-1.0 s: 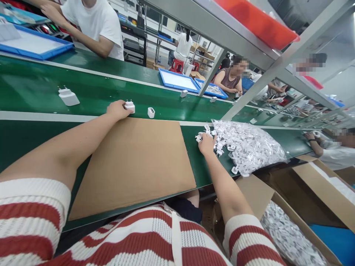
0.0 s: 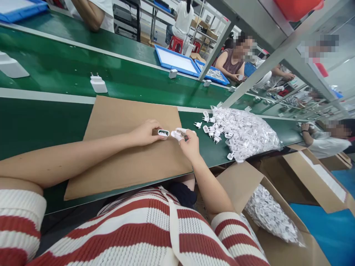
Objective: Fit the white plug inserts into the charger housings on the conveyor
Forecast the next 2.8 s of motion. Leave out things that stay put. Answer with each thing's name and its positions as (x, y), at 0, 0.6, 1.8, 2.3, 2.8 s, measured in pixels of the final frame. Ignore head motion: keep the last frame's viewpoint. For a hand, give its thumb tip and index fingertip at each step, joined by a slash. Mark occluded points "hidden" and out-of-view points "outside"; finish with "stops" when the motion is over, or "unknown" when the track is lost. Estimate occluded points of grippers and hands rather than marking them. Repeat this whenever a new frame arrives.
white charger housing: (164, 134) (163, 133) hidden hidden (101, 77)
white two-pin plug insert: (176, 134) (164, 130) hidden hidden (98, 70)
right hand: (176, 135)/(175, 131) (170, 135)/(162, 131) (194, 193)/(197, 186) (190, 190)/(190, 189) (181, 192)/(182, 188)

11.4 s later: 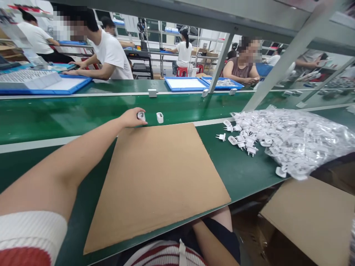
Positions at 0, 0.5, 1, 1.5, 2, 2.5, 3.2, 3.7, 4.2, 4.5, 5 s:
white charger housing: (141, 116) (159, 113) (147, 158) (141, 166) (136, 174) (137, 175) (141, 179) hidden hidden hidden hidden
white charger housing: (160, 117) (164, 114) (155, 154) (151, 162) (148, 169) (150, 170) (157, 176) (154, 182) (152, 185) stops
white two-pin plug insert: hidden hidden hidden hidden hidden hidden (203, 143) (173, 177) (143, 192) (142, 191) (147, 186)
left hand: (146, 122)/(143, 112) (168, 119)/(165, 112) (162, 159)/(153, 150) (150, 170)/(153, 156) (149, 174)/(150, 166) (150, 175)/(154, 168) (160, 181)/(159, 168) (160, 182)/(161, 174) (163, 183)/(161, 169) stops

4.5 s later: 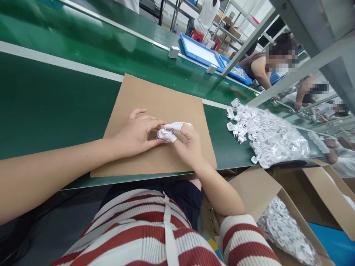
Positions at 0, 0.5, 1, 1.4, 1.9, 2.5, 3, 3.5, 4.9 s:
white charger housing: hidden hidden hidden (146, 123) (146, 123) (146, 123) (162, 137) (161, 139) (161, 112)
white charger housing: (163, 136) (163, 136) (174, 134) (165, 94) (162, 84) (157, 64) stops
white two-pin plug insert: (165, 132) (165, 132) (176, 130) (167, 86) (164, 76) (158, 56) stops
white two-pin plug insert: hidden hidden hidden hidden (234, 124) (233, 143) (212, 141) (185, 143) (162, 106)
left hand: (168, 139)/(169, 127) (168, 137)/(168, 127) (166, 138)/(156, 137) (159, 95)/(154, 91) unknown
right hand: (170, 134)/(165, 129) (172, 134)/(165, 130) (165, 133)/(159, 126) (220, 123)/(222, 115) (221, 127)/(220, 122) (215, 140)/(205, 133) (204, 142)/(197, 136) (185, 145)/(184, 132) (202, 126)/(200, 115)

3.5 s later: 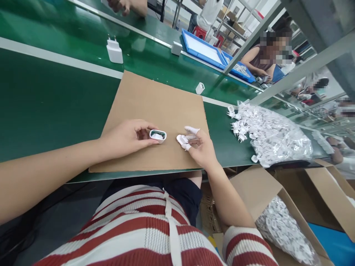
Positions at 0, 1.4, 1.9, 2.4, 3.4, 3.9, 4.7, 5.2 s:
white charger housing: (158, 136) (158, 110) (145, 56) (122, 46) (122, 46) (122, 46) (122, 46) hidden
white two-pin plug insert: (182, 140) (160, 103) (146, 47) (121, 36) (121, 36) (121, 36) (121, 36) hidden
white charger housing: (200, 88) (200, 88) (200, 88) (165, 69) (175, 130) stops
white two-pin plug insert: hidden hidden (233, 122) (227, 124) (196, 132) (190, 137) (178, 129) (176, 126)
left hand: (162, 142)/(159, 134) (159, 113)/(148, 109) (153, 67)/(138, 40) (172, 74)/(166, 72) (179, 138)/(178, 126) (179, 139)/(177, 128) (179, 137)/(181, 130) (174, 136)/(166, 135)
right hand: (183, 143)/(183, 130) (200, 124)/(198, 113) (232, 125)/(231, 121) (223, 122)/(222, 117) (195, 137)/(197, 130) (190, 136)/(194, 128) (185, 135)/(177, 124) (181, 135)/(173, 127)

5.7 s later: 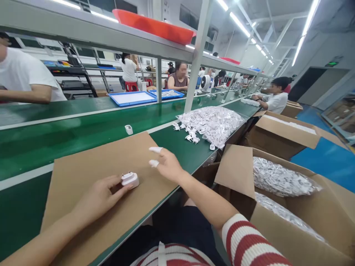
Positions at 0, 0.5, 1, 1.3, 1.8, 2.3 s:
white charger housing: (131, 182) (98, 138) (82, 140) stops
white two-pin plug insert: (129, 177) (94, 133) (82, 136) (74, 138) stops
white charger housing: (129, 129) (129, 129) (129, 129) (134, 144) (143, 172) (138, 175)
white two-pin plug insert: hidden (186, 145) (189, 140) (195, 139) (166, 162) (153, 166)
left hand: (131, 187)/(127, 191) (108, 136)/(96, 139) (116, 134)/(111, 122) unknown
right hand: (153, 160)/(150, 148) (189, 146)/(186, 141) (190, 140)/(188, 137) (197, 135)/(195, 136) (164, 164)/(164, 160) (154, 166)/(152, 158)

